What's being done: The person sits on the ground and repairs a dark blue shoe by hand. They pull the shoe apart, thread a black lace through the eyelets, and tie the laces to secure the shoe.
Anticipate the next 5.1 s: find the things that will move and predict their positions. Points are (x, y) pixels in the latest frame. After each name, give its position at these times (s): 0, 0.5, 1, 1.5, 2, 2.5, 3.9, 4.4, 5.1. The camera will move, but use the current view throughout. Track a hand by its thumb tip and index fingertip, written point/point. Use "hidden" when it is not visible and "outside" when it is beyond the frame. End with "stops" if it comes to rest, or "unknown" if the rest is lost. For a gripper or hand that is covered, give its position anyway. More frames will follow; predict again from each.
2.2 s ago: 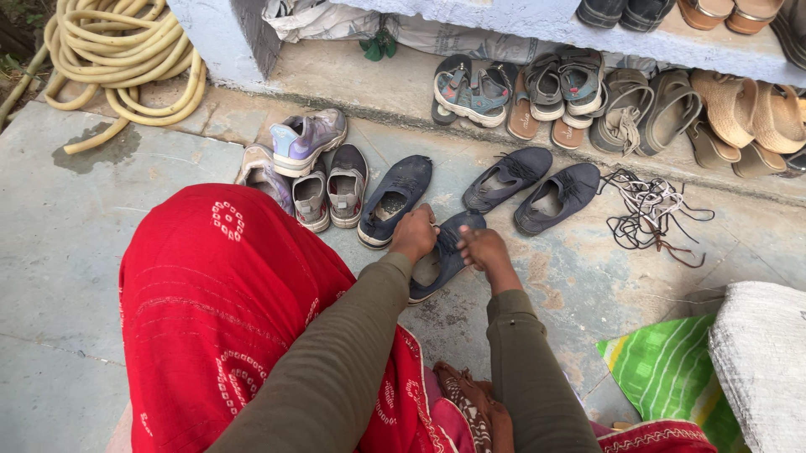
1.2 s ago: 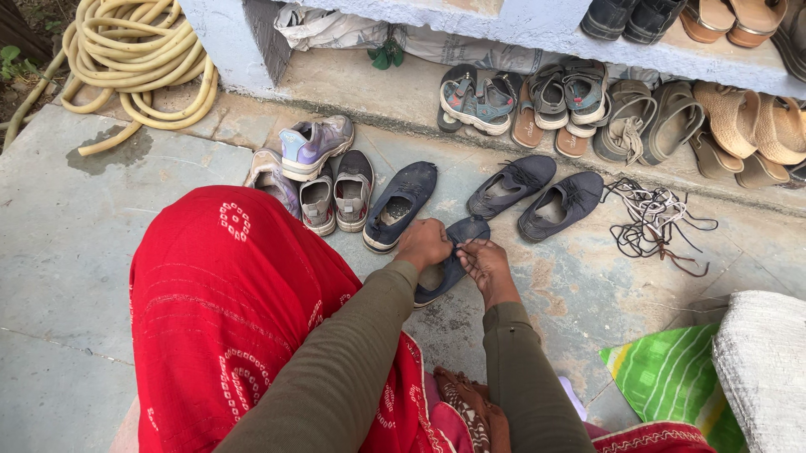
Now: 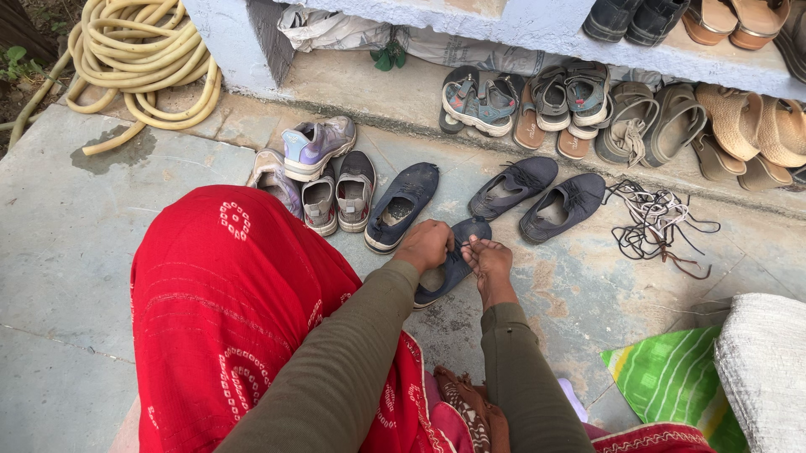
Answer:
left hand: (444, 252)/(448, 248) (443, 262)/(448, 257) (445, 241)/(447, 239) (449, 235)/(447, 234) (449, 242)/(451, 239) (450, 236)/(451, 234) (450, 247)/(455, 239) (449, 254)/(452, 240) (447, 262)/(448, 252)
right hand: (472, 236)/(472, 240) (472, 240)/(472, 239) (454, 258)/(459, 260) (468, 239)/(469, 250) (456, 242)/(453, 245) (451, 246)/(449, 248) (462, 246)/(462, 246) (455, 264)/(456, 264) (449, 278)/(448, 277)

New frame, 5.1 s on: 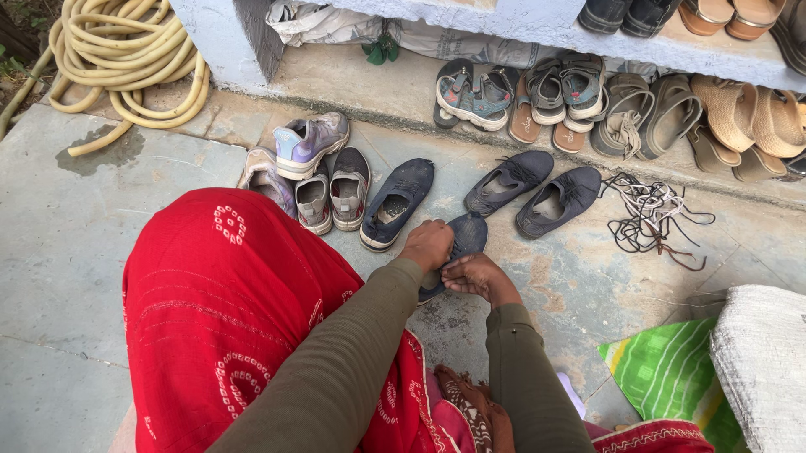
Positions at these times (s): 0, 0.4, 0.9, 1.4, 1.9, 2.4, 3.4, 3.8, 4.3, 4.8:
dark blue sneaker with white sole: (453, 252) (461, 240) (447, 256) (445, 261) (447, 259) (446, 258) (443, 254) (446, 256) (434, 223) (405, 174)
dark blue sneaker with white sole: (398, 203) (398, 203) (398, 203) (398, 203) (398, 203) (398, 203) (398, 203) (399, 199) (416, 151) (451, 181)
left hand: (444, 257)/(444, 248) (451, 261)/(452, 249) (448, 229)/(445, 227) (458, 234)/(449, 231) (445, 240)/(446, 236) (443, 239)/(439, 231) (423, 226)/(423, 223) (399, 229)/(395, 222) (408, 178)/(409, 169) (455, 221)/(454, 200)
right hand: (445, 273)/(445, 273) (449, 269)/(446, 272) (467, 238)/(461, 239) (451, 243)/(447, 242) (451, 243)/(450, 247) (451, 245)/(447, 245) (441, 257)/(450, 263) (431, 277)/(474, 259) (437, 245)/(450, 223) (477, 217)/(478, 210)

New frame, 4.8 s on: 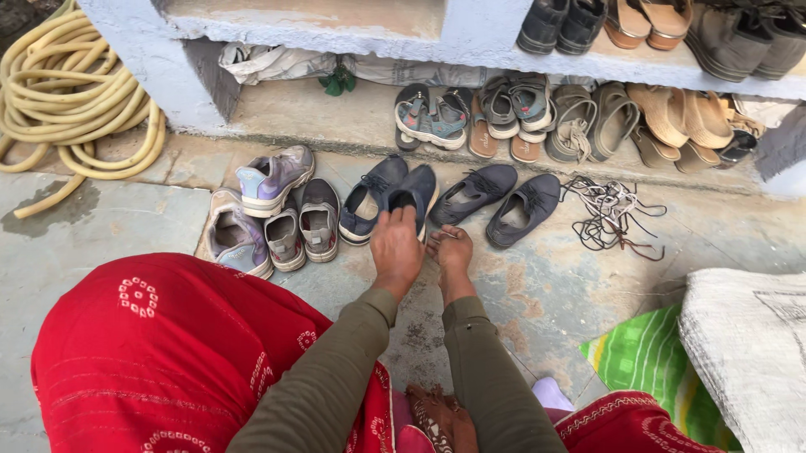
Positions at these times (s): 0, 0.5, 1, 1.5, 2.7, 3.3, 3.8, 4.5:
dark blue sneaker with white sole: (412, 201) (402, 219) (405, 232) stops
black shoelace: hidden hidden hidden hidden (622, 196) (661, 161) (532, 197) (468, 241)
left hand: (418, 241)/(413, 222) (412, 262)/(412, 244) (464, 253)/(462, 234) (494, 245)/(494, 228) (617, 228)/(617, 213) (587, 210)/(589, 205) (530, 202)/(530, 199) (453, 223)/(458, 223)
right hand: (442, 234)/(442, 227) (457, 250)/(454, 247) (487, 255)/(482, 253) (494, 248)/(492, 245) (621, 214)/(630, 195) (683, 140)/(675, 138) (539, 180)/(532, 175) (473, 225)/(475, 222)

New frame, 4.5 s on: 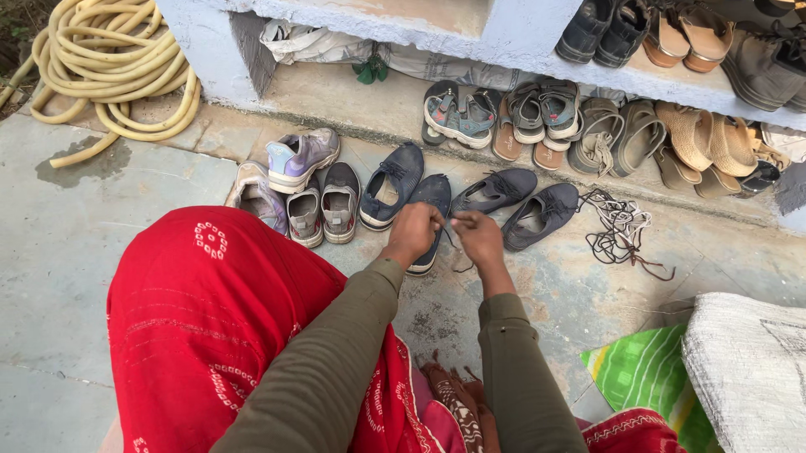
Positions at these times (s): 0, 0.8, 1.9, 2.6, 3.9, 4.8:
dark blue sneaker with white sole: (429, 216) (386, 211) (405, 247) (402, 247) (402, 251) (400, 253)
black shoelace: (451, 242) (447, 252) (445, 258) stops
left hand: (434, 223)/(440, 223) (411, 250)/(406, 225) (408, 248)/(409, 262) (402, 241)/(389, 255) (402, 240)/(385, 257) (406, 245)/(391, 250)
right hand: (455, 224)/(457, 221) (452, 237)/(449, 239) (430, 249)/(429, 249) stops

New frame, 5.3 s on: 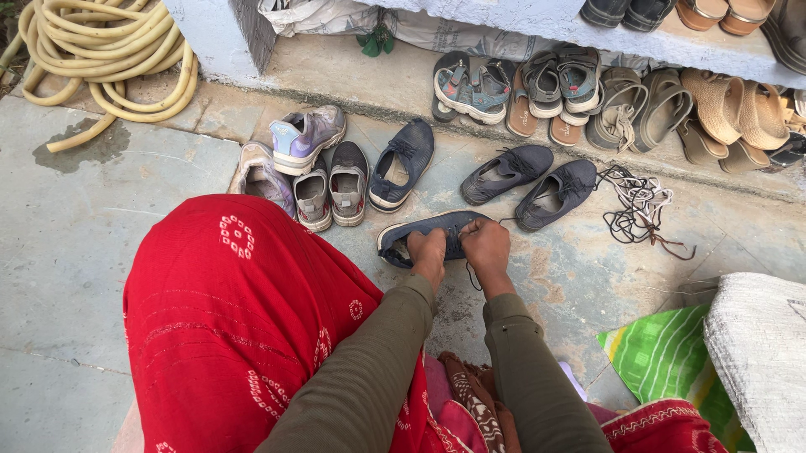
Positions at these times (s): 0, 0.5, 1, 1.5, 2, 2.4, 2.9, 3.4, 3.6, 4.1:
dark blue sneaker with white sole: (436, 239) (433, 240) (441, 235) (442, 234) (440, 231) (443, 232) (433, 244) (441, 254) stops
black shoelace: (474, 252) (472, 251) (468, 240) (465, 244) (466, 243) (467, 242) (462, 251) (474, 203) (496, 206) (500, 224)
left hand: (445, 231)/(433, 234) (450, 228)/(432, 237) (453, 225)/(438, 230) (458, 226)/(434, 235) (455, 222)/(438, 231) (459, 223)/(435, 235) (444, 232)/(435, 240) (457, 219)/(443, 202) (494, 191)/(497, 194) (520, 156)/(517, 170)
right hand: (465, 235)/(466, 233) (460, 238)/(462, 237) (464, 232)/(473, 229) (469, 232)/(476, 226) (471, 228)/(479, 220) (470, 228)/(478, 223) (456, 237)/(455, 232) (494, 163)/(491, 160) (508, 163)/(508, 161) (487, 235)/(485, 231)

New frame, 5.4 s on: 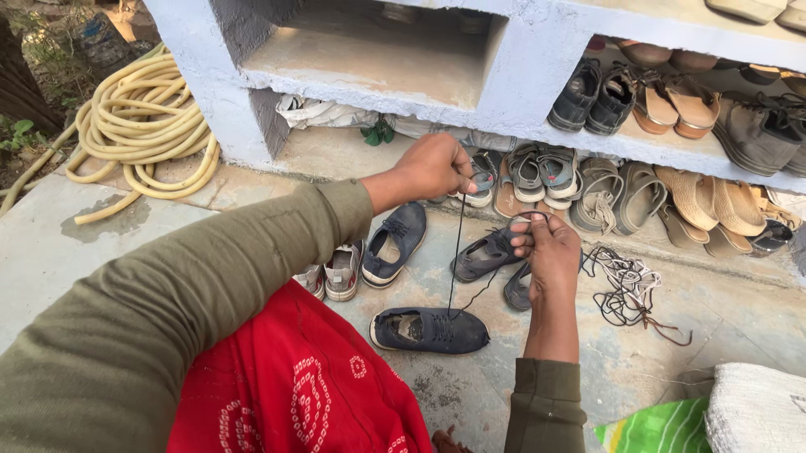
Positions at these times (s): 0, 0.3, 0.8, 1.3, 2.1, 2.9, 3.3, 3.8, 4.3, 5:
dark blue sneaker with white sole: (429, 331) (429, 331) (429, 331) (429, 331) (429, 331) (429, 331) (429, 331) (429, 331) (429, 331) (419, 316)
black shoelace: (458, 245) (466, 239) (470, 239) (469, 235) (480, 237) (475, 239) (477, 241) (474, 272) (479, 285) (476, 287)
left hand: (473, 190)/(462, 187) (488, 183)/(477, 184) (494, 176)/(487, 180) (493, 163)/(488, 162) (512, 172)/(515, 166) (513, 171)/(518, 164) (512, 169)/(511, 166) (507, 197)/(509, 192) (468, 229)/(471, 232) (449, 326)/(414, 311)
right hand: (536, 213)/(522, 213) (523, 192)/(510, 193) (514, 183)/(501, 183) (515, 187)/(511, 186) (518, 176)/(516, 176) (513, 173)/(513, 174) (519, 186)/(520, 188) (489, 218)/(487, 206) (502, 220)/(498, 219) (457, 317)/(459, 317)

